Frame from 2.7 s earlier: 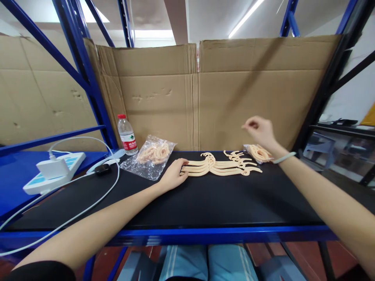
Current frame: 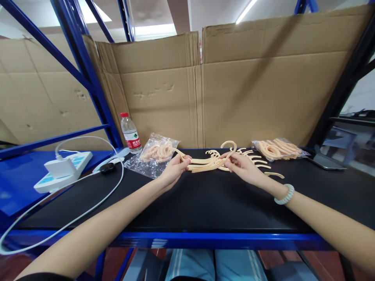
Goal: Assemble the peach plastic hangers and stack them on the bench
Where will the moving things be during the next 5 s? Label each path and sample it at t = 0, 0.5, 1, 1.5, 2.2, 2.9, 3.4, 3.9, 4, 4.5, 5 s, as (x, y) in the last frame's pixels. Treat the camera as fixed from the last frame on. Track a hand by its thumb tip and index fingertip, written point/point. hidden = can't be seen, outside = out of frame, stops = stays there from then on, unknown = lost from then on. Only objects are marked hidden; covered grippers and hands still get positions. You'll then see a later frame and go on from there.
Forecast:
peach plastic hanger body: (230, 155) (239, 156) (238, 158) (239, 157) (239, 157) (241, 153) (226, 170) (223, 178) stops
peach hanger end piece: (181, 155) (183, 155) (185, 156) (185, 156) (182, 156) (177, 161) (172, 182) (168, 186) (168, 185) (173, 185) (173, 185)
left hand: (192, 160)/(188, 160) (195, 163)/(187, 163) (197, 168)/(191, 166) (196, 167)/(190, 166) (194, 167)/(187, 163) (195, 166)/(191, 165) (204, 188)/(209, 187) (199, 187)/(201, 190) (199, 186)/(200, 189) (181, 163)/(186, 165) (186, 170)/(190, 169)
right hand: (224, 163)/(220, 160) (229, 158)/(225, 163) (229, 161)/(224, 166) (228, 161)/(224, 163) (228, 163)/(224, 166) (229, 154)/(230, 157) (219, 171)/(221, 164) (218, 179)/(217, 164) (218, 179)/(217, 167) (239, 155)/(237, 155) (253, 154)/(250, 155)

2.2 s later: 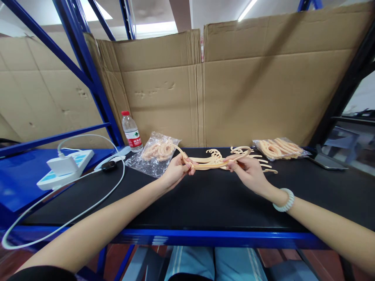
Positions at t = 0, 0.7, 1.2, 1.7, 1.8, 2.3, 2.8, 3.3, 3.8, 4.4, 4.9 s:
peach plastic hanger body: (240, 156) (243, 151) (227, 169) (224, 177) stops
peach plastic hanger body: (217, 163) (217, 163) (217, 163) (217, 163) (217, 163) (217, 163) (217, 163) (217, 163) (219, 165) (228, 161) (224, 165)
peach hanger end piece: (183, 154) (178, 159) (173, 180) (169, 184) (169, 183) (174, 183) stops
peach hanger end piece: hidden hidden hidden hidden hidden hidden (250, 151) (242, 150) (243, 145) (203, 167) (177, 150)
left hand: (195, 165)/(188, 162) (196, 164)/(192, 164) (205, 187)/(210, 185) (199, 185)/(201, 188) (199, 185)/(201, 187) (182, 162)/(187, 163) (186, 169)/(190, 168) (187, 167)/(191, 167) (189, 164)/(193, 162) (206, 170)/(204, 171) (187, 154)/(184, 154)
right hand: (229, 162)/(224, 165) (230, 153)/(231, 156) (220, 170)/(222, 163) (219, 177)/(218, 163) (218, 178)/(218, 166) (240, 154)/(238, 154) (254, 153)/(251, 154) (244, 150)/(240, 152) (242, 144)/(241, 145) (210, 175)/(205, 170) (228, 167)/(230, 168)

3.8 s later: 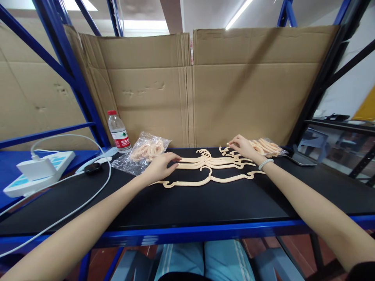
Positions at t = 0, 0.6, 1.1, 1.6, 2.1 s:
peach plastic hanger body: (206, 164) (213, 160) (212, 164) (214, 147) (217, 148)
peach hanger end piece: (230, 145) (191, 167) (166, 151) (167, 152) (172, 151)
left hand: (178, 164)/(182, 162) (195, 169)/(193, 171) (177, 155)/(173, 155) (177, 155)/(174, 154) (182, 157)/(177, 158)
right hand: (229, 145)/(229, 146) (198, 174)/(194, 170) (216, 167)/(218, 168) (220, 155)/(219, 151) (221, 155)/(219, 156)

